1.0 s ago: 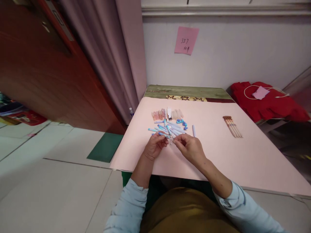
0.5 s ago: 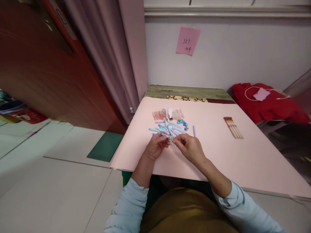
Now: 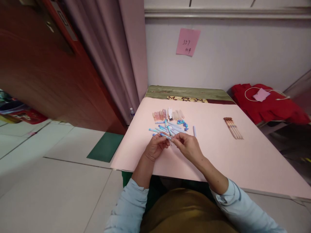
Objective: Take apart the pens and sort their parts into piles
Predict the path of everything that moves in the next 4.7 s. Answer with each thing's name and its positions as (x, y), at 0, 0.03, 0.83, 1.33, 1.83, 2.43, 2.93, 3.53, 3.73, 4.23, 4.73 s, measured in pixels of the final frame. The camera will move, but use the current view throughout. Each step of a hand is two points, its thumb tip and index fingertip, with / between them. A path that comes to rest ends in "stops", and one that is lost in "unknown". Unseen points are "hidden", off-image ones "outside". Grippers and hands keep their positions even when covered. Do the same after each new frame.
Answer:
blue pen part: (166, 136) (166, 136) (158, 132) (159, 132) (165, 135) (165, 136) (158, 132) (157, 133) (158, 132) stops
left hand: (167, 137)/(168, 136) (167, 137)/(167, 136) (157, 131)/(157, 130) (159, 132)/(159, 132) (165, 136)/(165, 134) (165, 136)/(166, 134) (158, 132)/(158, 132) stops
right hand: (172, 139)/(174, 143) (172, 139)/(174, 143) (173, 143)/(172, 143) (174, 144)/(173, 145) (171, 138)/(171, 138) (169, 139)/(171, 139) (171, 141)/(172, 141) (174, 144)/(173, 144) (188, 137)/(188, 139) (201, 137)/(199, 138) (201, 135)/(199, 137)

